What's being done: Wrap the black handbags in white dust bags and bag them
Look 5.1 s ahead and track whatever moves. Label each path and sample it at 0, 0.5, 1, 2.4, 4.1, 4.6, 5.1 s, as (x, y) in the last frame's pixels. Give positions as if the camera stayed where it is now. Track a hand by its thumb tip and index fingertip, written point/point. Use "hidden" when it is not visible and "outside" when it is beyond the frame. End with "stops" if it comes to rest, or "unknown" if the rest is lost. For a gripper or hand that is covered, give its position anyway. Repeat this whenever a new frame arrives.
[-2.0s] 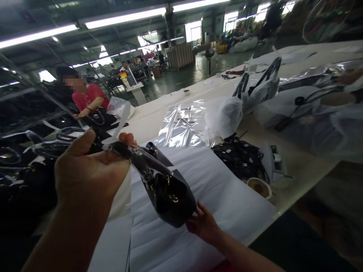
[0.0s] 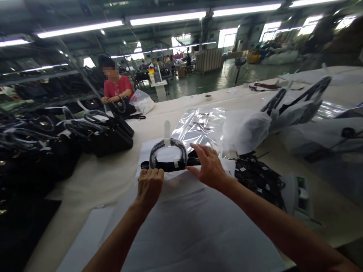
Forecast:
black handbag: (168, 166) (162, 166) (158, 163) hidden (171, 225) (169, 232) (173, 182)
white dust bag: (181, 212) (171, 195) (178, 184) (183, 186) (204, 247) (208, 255) (196, 181)
left hand: (157, 174)/(160, 177) (161, 164)/(163, 164) (178, 176)/(177, 162) unknown
right hand: (189, 168)/(190, 149) (171, 169)/(163, 154) (175, 158)/(173, 160) (188, 162)/(187, 152) unknown

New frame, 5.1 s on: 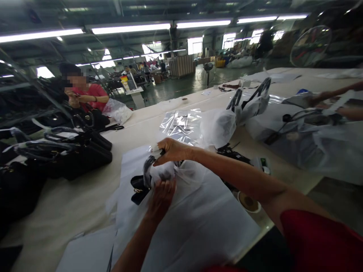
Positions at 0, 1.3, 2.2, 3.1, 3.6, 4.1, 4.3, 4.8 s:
black handbag: (153, 185) (149, 175) (161, 177) (161, 175) (161, 176) (162, 176) (163, 176) (157, 178)
white dust bag: (176, 180) (168, 169) (174, 168) (174, 167) (173, 168) (174, 168) (175, 168) (169, 167)
right hand: (153, 168)/(155, 160) (281, 189)/(276, 194) (173, 185)/(174, 190) (170, 179)/(173, 183) (171, 183)/(172, 188) (173, 183)/(174, 186) (176, 182)/(182, 181) (186, 187)/(184, 185)

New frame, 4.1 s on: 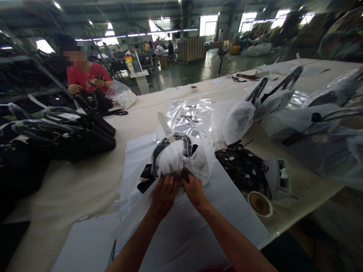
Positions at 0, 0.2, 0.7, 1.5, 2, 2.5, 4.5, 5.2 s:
left hand: (173, 188)/(178, 179) (173, 188)/(178, 178) (173, 190)/(180, 179) (173, 194)/(179, 183) stops
right hand: (181, 178)/(182, 182) (183, 177)/(190, 177) (196, 185)/(193, 183) (296, 196)/(294, 200) (275, 210)/(277, 215) (179, 179)/(179, 183) (238, 184)/(234, 181) (230, 248)/(220, 242)

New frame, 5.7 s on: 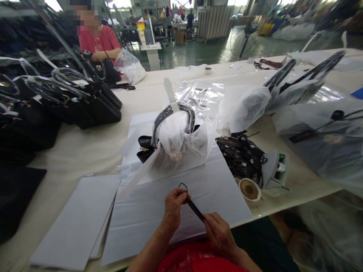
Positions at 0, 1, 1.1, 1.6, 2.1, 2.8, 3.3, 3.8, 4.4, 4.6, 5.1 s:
black handbag: (169, 147) (169, 147) (169, 147) (169, 147) (169, 147) (172, 139) (172, 141) (173, 146) stops
dark hang tag with loop: (196, 209) (198, 198) (198, 199) (191, 206) (185, 198) (173, 164) (174, 164) (178, 172) (178, 175) (164, 184) (163, 158)
left hand: (187, 194)/(186, 193) (197, 205)/(194, 206) (197, 204)/(194, 204) (196, 191)/(195, 195) (161, 167)/(161, 161) (158, 140)/(161, 139) (151, 144)/(151, 146) (149, 154)/(148, 158) (156, 162)/(156, 165) (154, 164)/(153, 166) (152, 167)/(153, 169)
right hand: (207, 223)/(199, 217) (201, 189)/(196, 191) (201, 190)/(196, 192) (193, 195)/(192, 205) (180, 169)/(179, 177) (158, 143)/(156, 148) (159, 149)/(159, 150) (164, 160)/(167, 154) (167, 167)/(169, 162) (163, 182)/(160, 176) (159, 157)/(160, 155)

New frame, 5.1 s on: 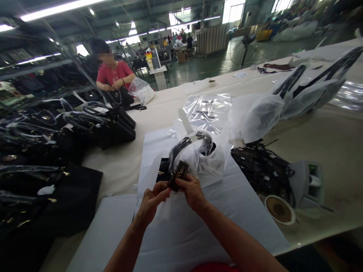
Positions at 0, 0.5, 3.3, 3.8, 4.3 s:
dark hang tag with loop: (179, 176) (177, 171) (178, 194) stops
right hand: (176, 179)/(176, 175) (174, 180)/(168, 189) unknown

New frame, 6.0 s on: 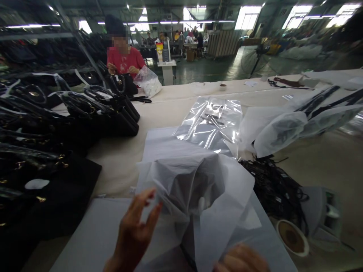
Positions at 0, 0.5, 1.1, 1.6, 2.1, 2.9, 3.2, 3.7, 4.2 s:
black handbag: (190, 208) (190, 208) (190, 208) (190, 184) (192, 183) (190, 172) stops
white dust bag: hidden (196, 203) (195, 192) (187, 187) (191, 191) (193, 175) stops
left hand: (158, 208)/(155, 197) (142, 180)/(137, 181) (170, 168)/(164, 154) (180, 166)/(175, 157) (181, 164)/(178, 157) (193, 165)/(187, 158) (193, 166)/(186, 157) stops

